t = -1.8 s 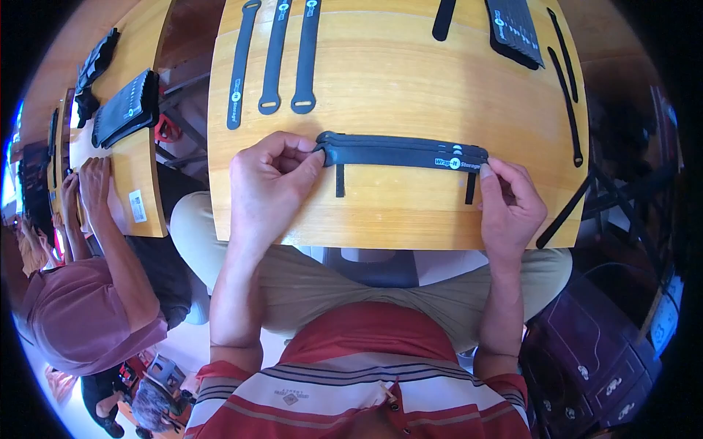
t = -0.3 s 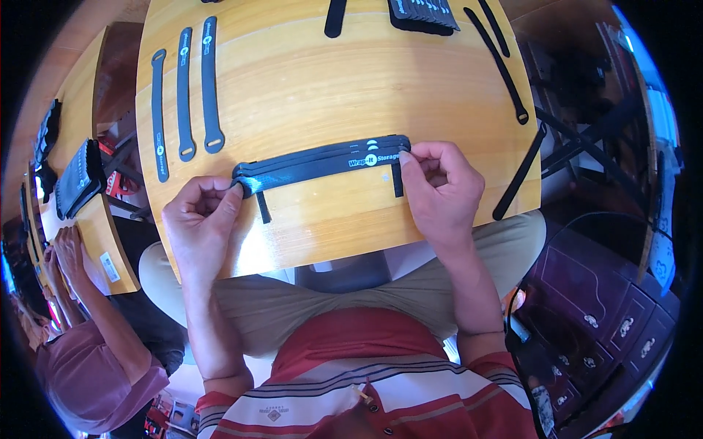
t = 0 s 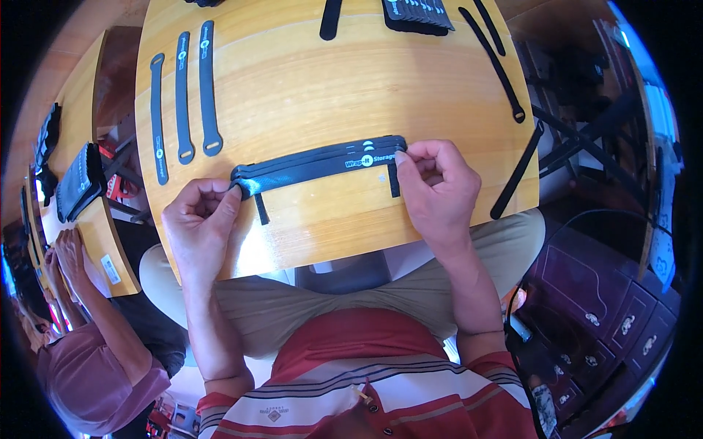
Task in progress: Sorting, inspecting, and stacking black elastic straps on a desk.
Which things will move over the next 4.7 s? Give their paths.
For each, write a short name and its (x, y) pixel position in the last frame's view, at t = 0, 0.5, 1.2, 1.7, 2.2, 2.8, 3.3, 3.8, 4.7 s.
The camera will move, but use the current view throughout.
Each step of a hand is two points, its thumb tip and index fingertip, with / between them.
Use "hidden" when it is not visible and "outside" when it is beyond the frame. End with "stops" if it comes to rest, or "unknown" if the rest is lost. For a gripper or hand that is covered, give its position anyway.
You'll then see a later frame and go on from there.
left hand: (235, 191)/(231, 185) (234, 189)/(229, 185) (235, 188)/(230, 184) (235, 188)/(231, 184) (235, 186)/(233, 181) (239, 183)/(235, 175) (288, 206)/(275, 171) (286, 208)/(264, 162) (270, 223)/(237, 189)
right hand: (400, 155)/(409, 154) (400, 153)/(408, 154) (403, 154)/(412, 155) (405, 154)/(411, 154) (404, 154)/(411, 154) (423, 159)/(420, 154) (312, 214)/(321, 163) (357, 201)/(370, 153) (381, 182)/(390, 155)

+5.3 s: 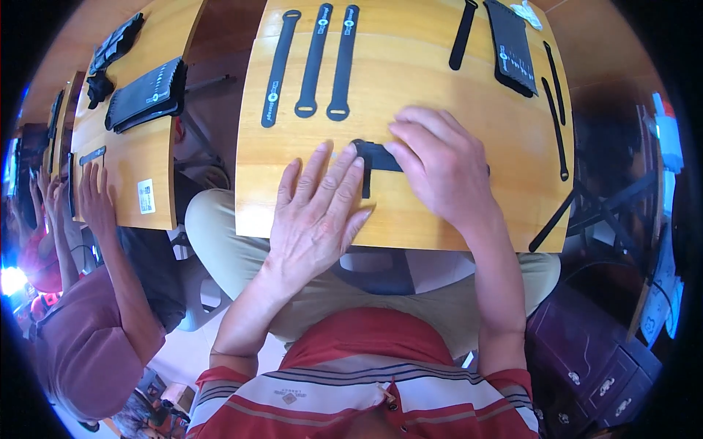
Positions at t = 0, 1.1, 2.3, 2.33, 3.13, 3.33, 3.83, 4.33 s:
black logo strap: (344, 61) (419, 239) (415, 167) stops
left hand: (365, 212)/(356, 165) (362, 239)/(379, 228) (347, 166)/(343, 160) (347, 165)/(343, 159) (342, 165)/(339, 164) stops
right hand: (396, 147)/(398, 134) (377, 282)/(399, 236) (487, 183)/(484, 174) (487, 183)/(485, 174) (484, 184)/(485, 179) stops

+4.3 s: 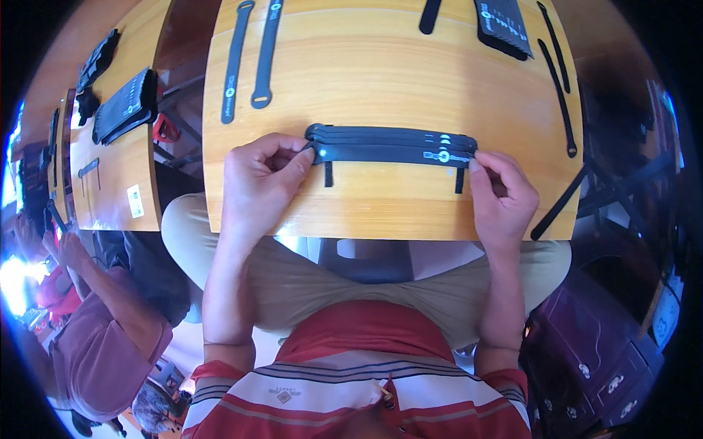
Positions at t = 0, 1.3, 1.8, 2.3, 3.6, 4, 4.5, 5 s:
left hand: (309, 153)/(308, 152) (310, 155)/(307, 153) (306, 155)/(304, 153) (305, 154)/(303, 153) (305, 151)/(313, 142) (322, 173)/(322, 153) (386, 196)/(389, 151) (387, 197)/(390, 149)
right hand: (474, 165)/(477, 157) (474, 164)/(476, 156) (473, 163)/(474, 156) (472, 162)/(473, 154) (468, 153)/(467, 150) (474, 161)/(472, 147) (392, 197)/(406, 153) (413, 183)/(441, 146)

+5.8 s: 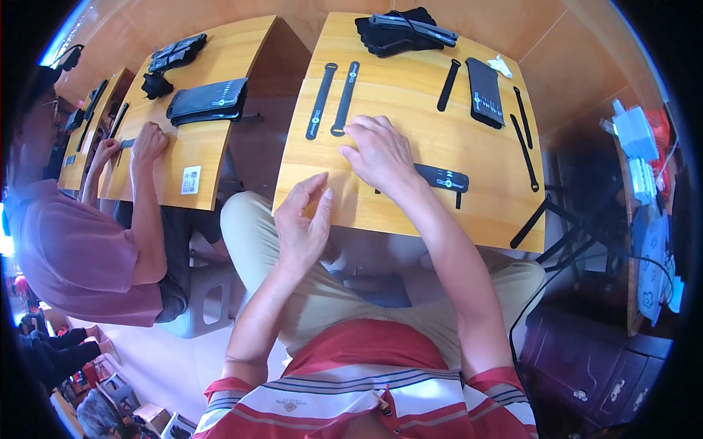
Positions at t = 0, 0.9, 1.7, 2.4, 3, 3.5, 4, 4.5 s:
black logo strap: (345, 99) (356, 110) (397, 209) (415, 188) stops
left hand: (329, 193)/(322, 175) (325, 148)/(332, 146) (336, 191)/(340, 188) (364, 180)/(363, 178) stops
right hand: (348, 148)/(353, 135) (343, 145)/(346, 143) (434, 224)/(431, 220) (462, 198)/(463, 194) (466, 195)/(466, 191) stops

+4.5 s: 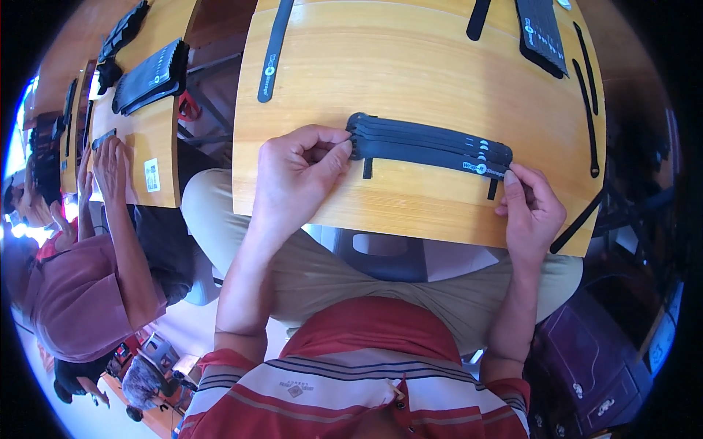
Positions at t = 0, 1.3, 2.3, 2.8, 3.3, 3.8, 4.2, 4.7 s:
right hand: (509, 176)/(507, 167) (505, 175)/(505, 167) (500, 173)/(510, 177) (501, 171)/(509, 177) (502, 172)/(511, 181) (501, 171)/(512, 186) (499, 169)/(509, 183) (501, 167)/(507, 171)

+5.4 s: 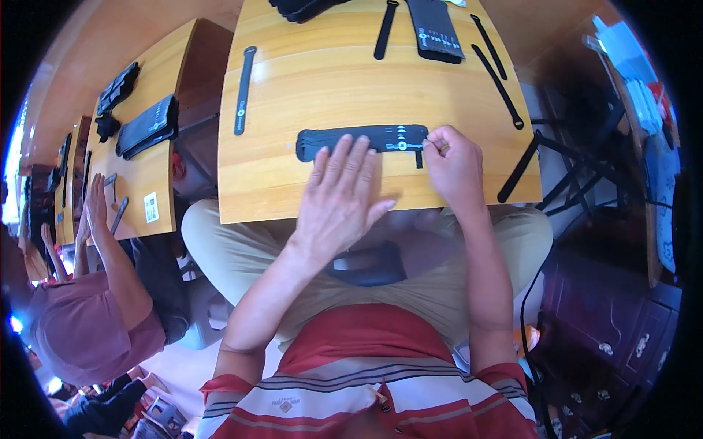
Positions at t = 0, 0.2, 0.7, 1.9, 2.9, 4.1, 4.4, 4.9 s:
black logo strap: (243, 90) (243, 90) (243, 90) (243, 90) (243, 90) (302, 142) (284, 208) (341, 177)
left hand: (391, 201)/(369, 153) (393, 204)/(370, 156) (391, 207)/(372, 161) (361, 214)/(323, 170) (244, 133)/(226, 132) (313, 217)/(304, 193) (255, 196)/(275, 181) (282, 180)/(287, 175)
right hand: (429, 143)/(433, 145) (430, 145)/(434, 146) (382, 177)/(386, 153) (383, 194)/(380, 163) (404, 170)/(418, 131) (307, 201)/(314, 201) (350, 257)/(346, 248) (413, 183)/(410, 182)

